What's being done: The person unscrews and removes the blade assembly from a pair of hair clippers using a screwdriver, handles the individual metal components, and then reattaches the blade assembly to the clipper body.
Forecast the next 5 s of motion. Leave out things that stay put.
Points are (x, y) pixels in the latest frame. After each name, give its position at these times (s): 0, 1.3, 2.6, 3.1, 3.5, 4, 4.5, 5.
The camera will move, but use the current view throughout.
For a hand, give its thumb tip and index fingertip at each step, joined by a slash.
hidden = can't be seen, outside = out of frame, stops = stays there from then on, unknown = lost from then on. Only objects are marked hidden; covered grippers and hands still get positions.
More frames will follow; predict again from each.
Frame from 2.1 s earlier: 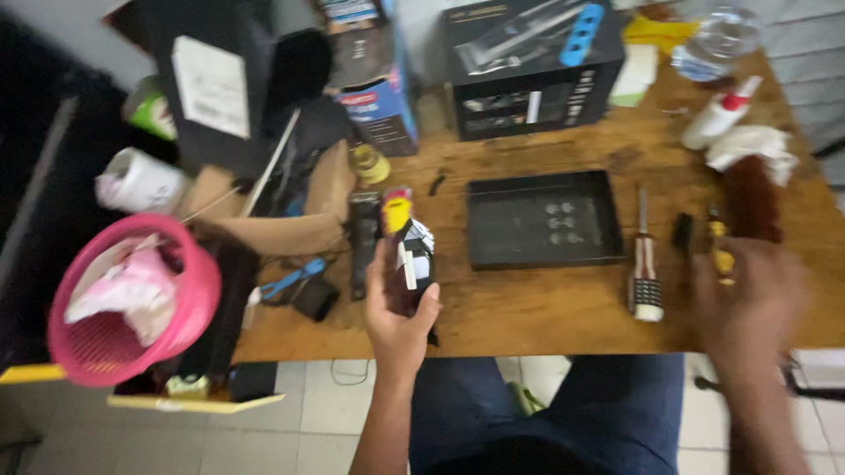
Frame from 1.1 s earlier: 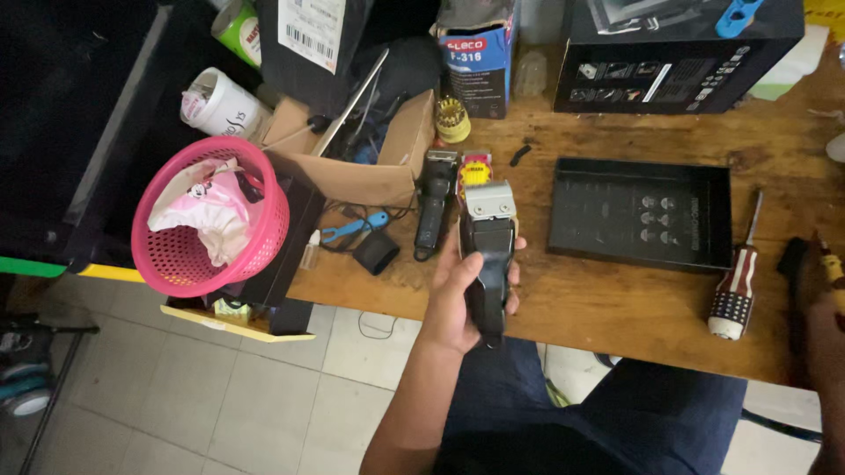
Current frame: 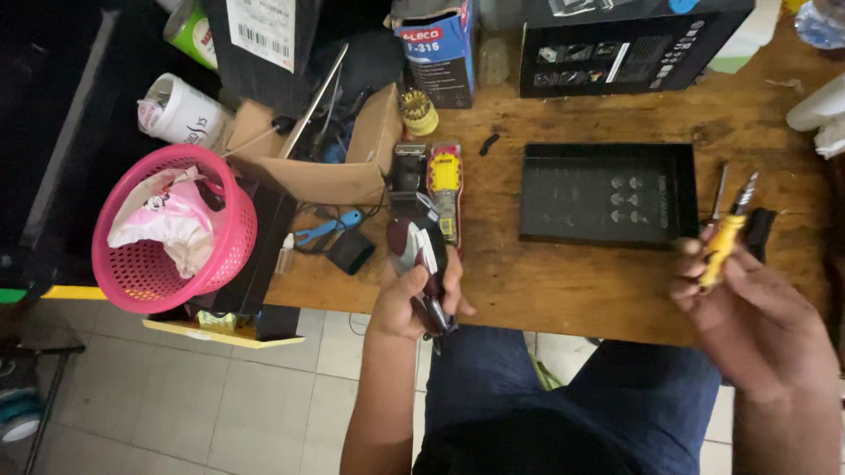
maroon and silver corded hair clipper: (421, 261) (336, 290) (530, 279) (509, 274) (485, 278) (508, 302) (500, 281) (507, 269)
yellow-handled screwdriver: (723, 240) (620, 293) (706, 317) (626, 379) (629, 379) (780, 386) (613, 232) (627, 286)
shallow black box tray: (609, 194) (609, 194) (609, 194) (609, 194) (609, 194) (609, 194) (617, 194) (620, 224)
American flag pattern screwdriver: (714, 222) (714, 222) (714, 222) (714, 222) (714, 222) (714, 222) (714, 222) (726, 243)
left hand: (418, 273)/(445, 256) (231, 251)/(273, 236) (548, 299)/(558, 290) (537, 293)/(528, 227) (508, 296)/(495, 223) (537, 329)/(529, 252) (535, 303)/(509, 221) (539, 291)/(531, 249)
right hand: (739, 268)/(709, 242) (581, 295)/(555, 289) (649, 304)/(653, 269) (595, 365)/(601, 355) (619, 372)/(611, 392) (737, 347)/(715, 346) (606, 235)/(606, 212) (606, 290)/(607, 270)

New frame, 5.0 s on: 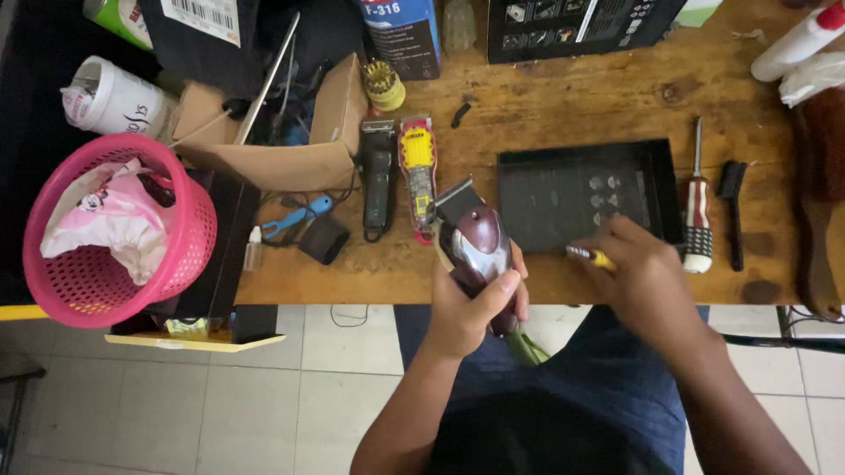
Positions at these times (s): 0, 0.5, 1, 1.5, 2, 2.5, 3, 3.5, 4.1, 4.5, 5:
maroon and silver corded hair clipper: (478, 255) (502, 245) (542, 255) (556, 254) (557, 252) (555, 253) (562, 264) (571, 269) (559, 267) (561, 265) (564, 260)
yellow-handled screwdriver: (598, 259) (637, 273) (669, 235) (664, 235) (666, 231) (637, 226) (695, 207) (688, 203) (660, 200) (660, 207) (667, 193)
shallow black box tray: (588, 195) (584, 215) stops
American flag pattern screwdriver: (697, 211) (782, 98) stops
left hand: (513, 274)/(501, 231) (483, 244)/(521, 222) (518, 249)/(562, 214) (544, 245)/(571, 226) (547, 239)/(569, 222) (557, 240)/(564, 230) (547, 234)/(572, 227) (553, 242)/(586, 236) (537, 235)/(579, 242) (536, 240)/(577, 240) (544, 231)/(581, 232)
right hand: (578, 264)/(578, 244) (601, 270)/(598, 253) (660, 263)/(655, 207) (665, 259)/(643, 209) (662, 255)/(645, 209) (636, 252)/(659, 224) (650, 215)/(681, 156) (665, 212)/(777, 146) (660, 214)/(698, 154) (673, 219)/(710, 183) (697, 211)/(755, 156)

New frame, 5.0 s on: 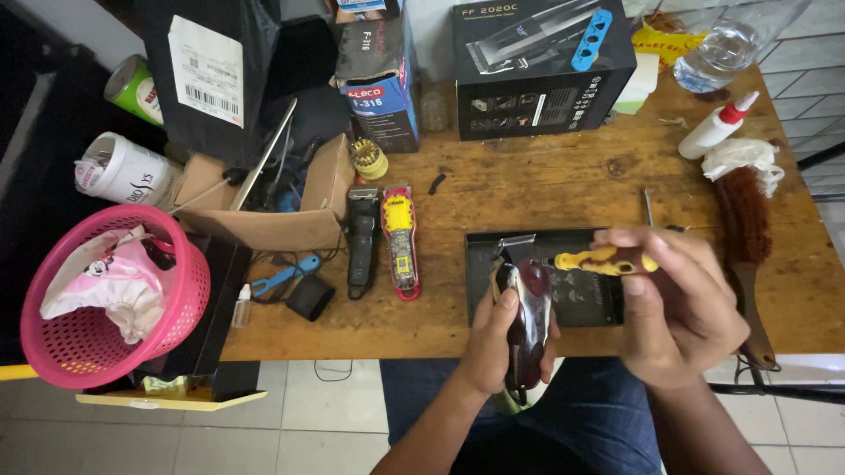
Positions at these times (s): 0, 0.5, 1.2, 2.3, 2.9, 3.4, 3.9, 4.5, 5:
yellow-handled screwdriver: (594, 261) (594, 264) (593, 251) (587, 244) (594, 241) (594, 247) (598, 245) stops
left hand: (506, 289)/(540, 288) (507, 289)/(534, 284) (504, 281)/(532, 281) stops
right hand: (618, 275)/(653, 235) (612, 283)/(639, 240) (614, 262)/(635, 230) (610, 256)/(639, 224) (627, 251)/(659, 213) (619, 262)/(640, 232) (627, 256)/(657, 217) (631, 251)/(658, 217) (639, 255)/(669, 220)

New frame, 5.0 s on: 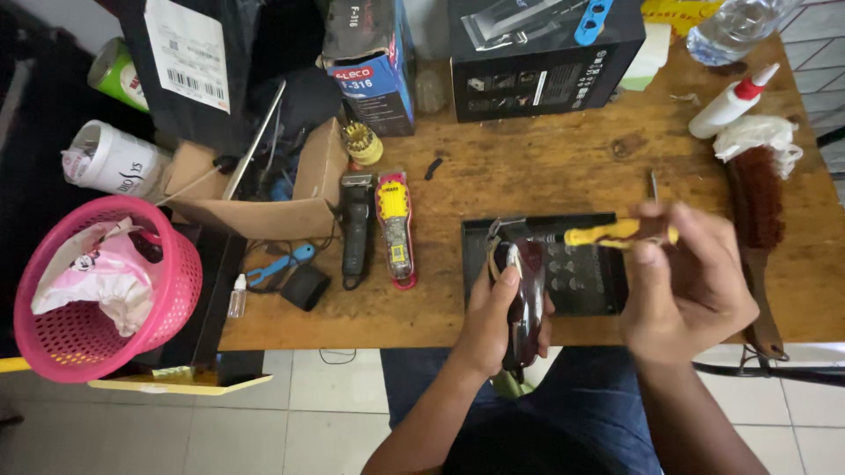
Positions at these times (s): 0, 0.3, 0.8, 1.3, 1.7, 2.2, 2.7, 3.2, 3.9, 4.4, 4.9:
maroon and silver corded hair clipper: (519, 296) (521, 300) (518, 301) (518, 300) (516, 299) (517, 302) (506, 294) (513, 296) (498, 291) (476, 255) (474, 258)
yellow-handled screwdriver: (609, 235) (612, 245) (605, 233) (606, 241) (606, 243) (614, 233) (643, 240) (632, 253) (681, 249) (654, 295) (596, 318)
left hand: (510, 268)/(529, 267) (511, 274)/(528, 264) (507, 272)/(528, 266) (510, 273)/(528, 262) (504, 272)/(526, 265) (507, 273)/(527, 268) (519, 287)/(526, 256) (529, 285)/(533, 246) (511, 273)/(521, 244) (477, 242)/(494, 206) (474, 239)/(489, 204)
right hand: (646, 246)/(679, 209) (645, 248)/(672, 218) (633, 246)/(667, 218) (641, 246)/(660, 211) (637, 249)/(668, 217) (640, 243)/(673, 209) (668, 248)/(694, 218) (654, 260)/(678, 236) (710, 254)/(746, 229) (690, 308)/(722, 274) (626, 333)/(652, 287)

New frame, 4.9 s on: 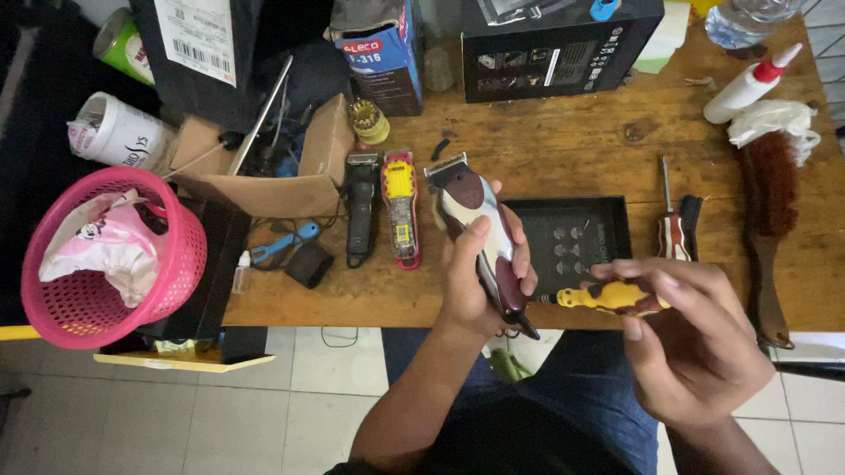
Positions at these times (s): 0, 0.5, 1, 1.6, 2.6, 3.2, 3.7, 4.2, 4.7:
yellow-handled screwdriver: (601, 297) (596, 301) (594, 306) (593, 293) (585, 288) (588, 282) (589, 281) stops
left hand: (478, 218)/(494, 182) (478, 219)/(495, 185) (478, 219)/(496, 185) (501, 223)/(502, 189) (479, 216)/(491, 215) (481, 217)/(482, 183) (485, 214)/(500, 214) (481, 213)/(486, 188) (485, 214)/(486, 184)
right hand: (630, 313)/(660, 265) (623, 319)/(646, 275) (623, 322)/(644, 278) (608, 293)/(616, 269) (618, 302)/(617, 273) (601, 300)/(623, 250) (607, 288)/(630, 251) (598, 285)/(627, 252) (597, 281)/(627, 247)

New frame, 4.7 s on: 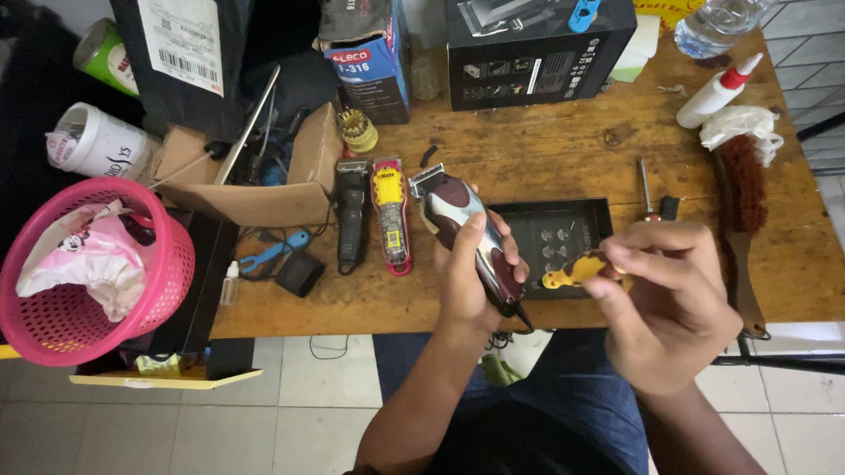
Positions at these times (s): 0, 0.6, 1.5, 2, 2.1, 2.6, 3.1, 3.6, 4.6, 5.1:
yellow-handled screwdriver: (576, 273) (579, 273) (587, 275) (590, 285) (586, 274) (587, 266) (589, 270) (581, 264) stops
right hand: (588, 277)/(614, 243) (613, 275)/(617, 231) (620, 283)/(642, 242) (606, 290)/(634, 260) (619, 282)/(641, 251) (635, 271)/(651, 229) (611, 275)/(635, 236) (615, 270)/(644, 229) (610, 279)/(643, 234) (590, 277)/(638, 231)

